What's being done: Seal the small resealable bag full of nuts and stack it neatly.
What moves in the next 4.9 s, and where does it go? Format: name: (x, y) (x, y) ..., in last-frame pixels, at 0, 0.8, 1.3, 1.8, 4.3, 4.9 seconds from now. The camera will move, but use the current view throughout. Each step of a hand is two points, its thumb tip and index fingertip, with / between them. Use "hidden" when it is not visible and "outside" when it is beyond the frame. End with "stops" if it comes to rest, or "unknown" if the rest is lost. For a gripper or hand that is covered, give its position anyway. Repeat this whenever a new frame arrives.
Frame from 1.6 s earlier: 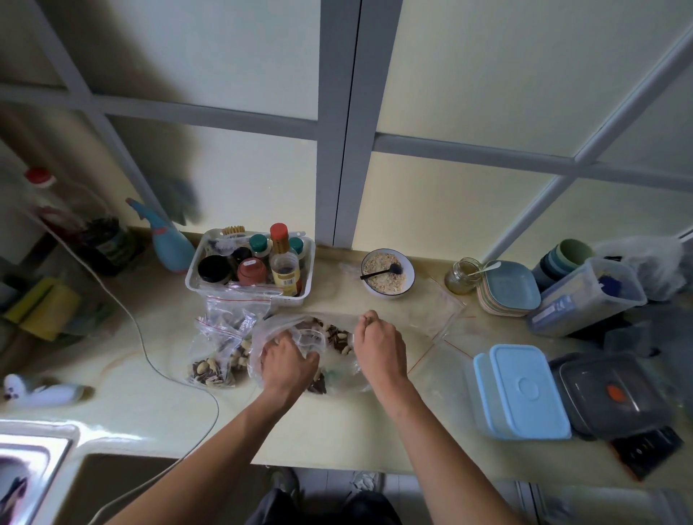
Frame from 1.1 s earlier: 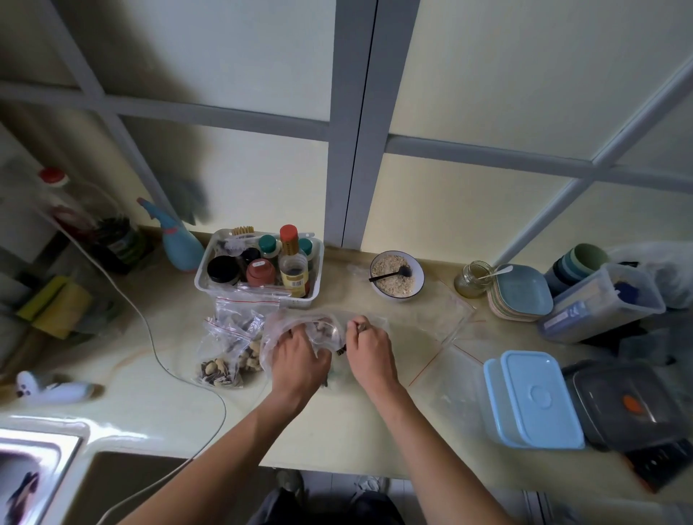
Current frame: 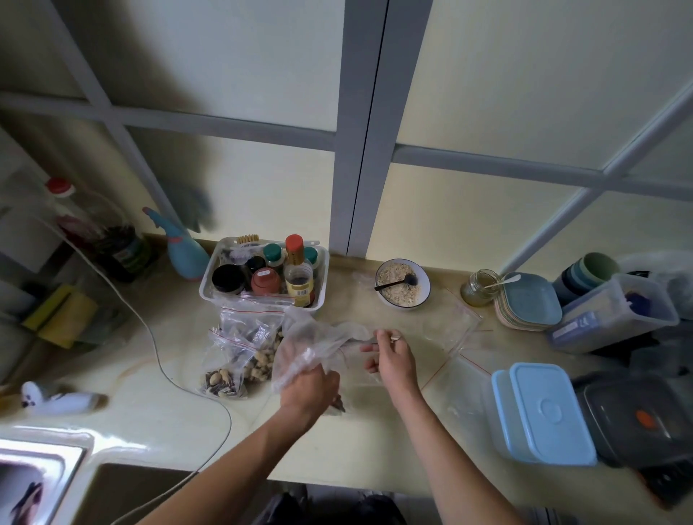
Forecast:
metal spoon: (368, 342) (387, 328) (380, 334) (361, 318) (345, 335) (361, 328)
small resealable bag of nuts: (335, 398) (324, 409) (333, 394) (343, 356) hidden hidden
left hand: (328, 371)/(318, 364) (326, 377)/(321, 376) (350, 362)/(339, 365) (346, 330)/(345, 332) unknown
right hand: (381, 332)/(373, 339) (425, 313)/(406, 318) (416, 308)/(399, 321) (383, 303)/(370, 307) (350, 334)/(346, 333) (371, 314)/(367, 320)

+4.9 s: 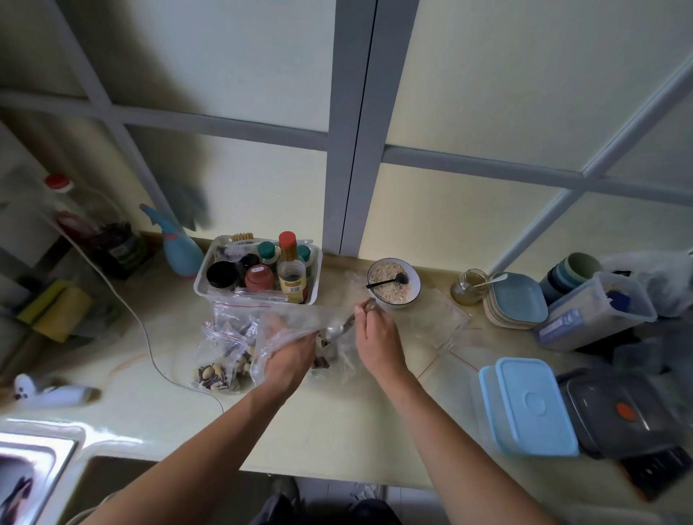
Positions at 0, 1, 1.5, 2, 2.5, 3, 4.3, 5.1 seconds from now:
metal spoon: (351, 322) (386, 301) (376, 320) (387, 322) (399, 338) (354, 334) (339, 332) (335, 330)
small resealable bag of nuts: hidden (322, 353) hidden hidden hidden (326, 370) (325, 378) (327, 378)
large thin plastic bag of nuts: (339, 344) (345, 332) (341, 338) (345, 346) (350, 355) (356, 364) stops
right hand: (361, 307)/(358, 314) (379, 311)/(385, 330) (374, 333)/(377, 327) (367, 332)/(367, 340) (371, 341)/(364, 352) (375, 319)/(367, 339) (351, 313)/(342, 321) (358, 313)/(350, 320)

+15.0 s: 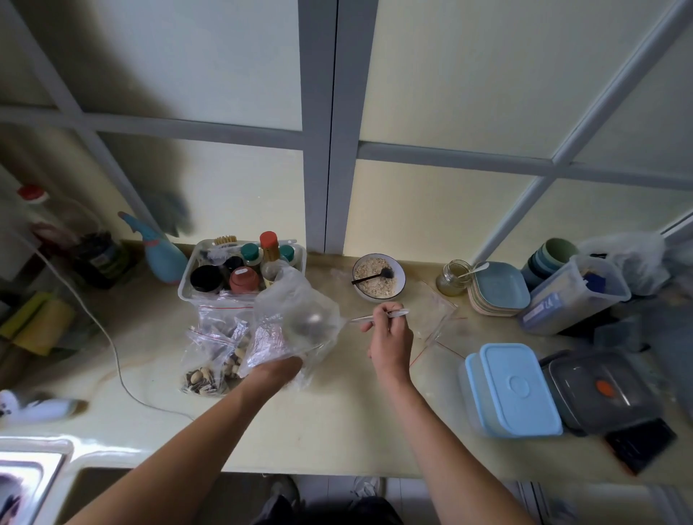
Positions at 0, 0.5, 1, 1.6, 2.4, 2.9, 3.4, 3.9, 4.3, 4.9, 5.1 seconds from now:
metal spoon: (360, 319) (348, 320) (329, 336) (340, 310) (337, 325) (339, 335) (355, 330) (385, 339) (392, 341) (402, 345) (402, 346)
right hand: (380, 308)/(373, 315) (357, 310)/(350, 318) (326, 338)/(311, 334) (361, 298)/(351, 305) (337, 323)/(335, 325) (355, 319)/(354, 326) (366, 325)/(363, 326) (372, 335)/(366, 343) unknown

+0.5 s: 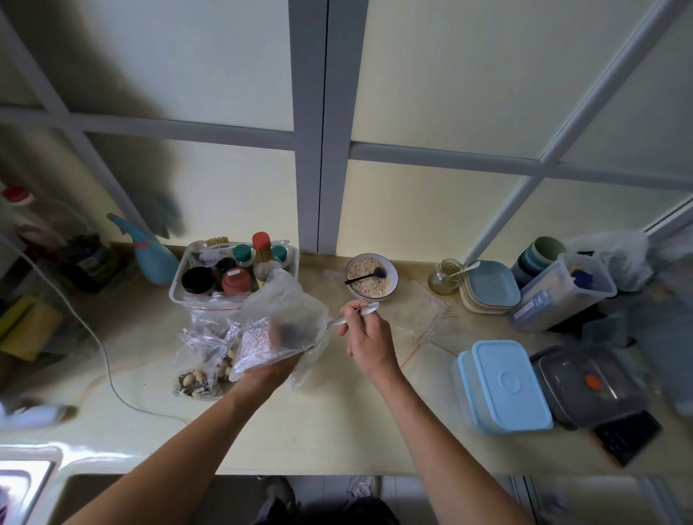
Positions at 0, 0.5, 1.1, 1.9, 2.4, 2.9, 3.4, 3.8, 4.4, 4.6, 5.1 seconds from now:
metal spoon: (342, 319) (323, 335) (334, 310) (331, 325) (332, 335) (349, 330) (379, 338) (386, 340) (396, 343) (396, 344) (382, 337)
right hand: (351, 310)/(343, 318) (320, 338)/(305, 334) (354, 297)/(344, 305) (331, 323)/(329, 324) (349, 319)/(348, 325) (359, 325)/(357, 325) (365, 335)/(360, 342) unknown

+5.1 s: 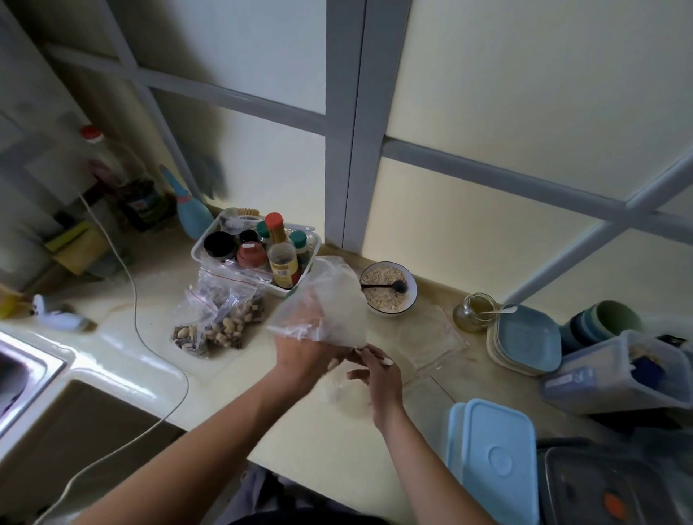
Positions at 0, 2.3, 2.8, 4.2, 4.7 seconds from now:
metal spoon: (369, 355) (282, 347) (298, 356) (323, 338) (342, 354)
left hand: (341, 339)/(338, 341) (296, 337)/(284, 319) (268, 343)/(273, 342) (284, 325)/(289, 316) (327, 323)/(322, 329)
right hand: (364, 354)/(356, 351) (296, 363)/(281, 350) (307, 356)/(307, 362) (327, 338)/(323, 346) (336, 356)/(329, 362)

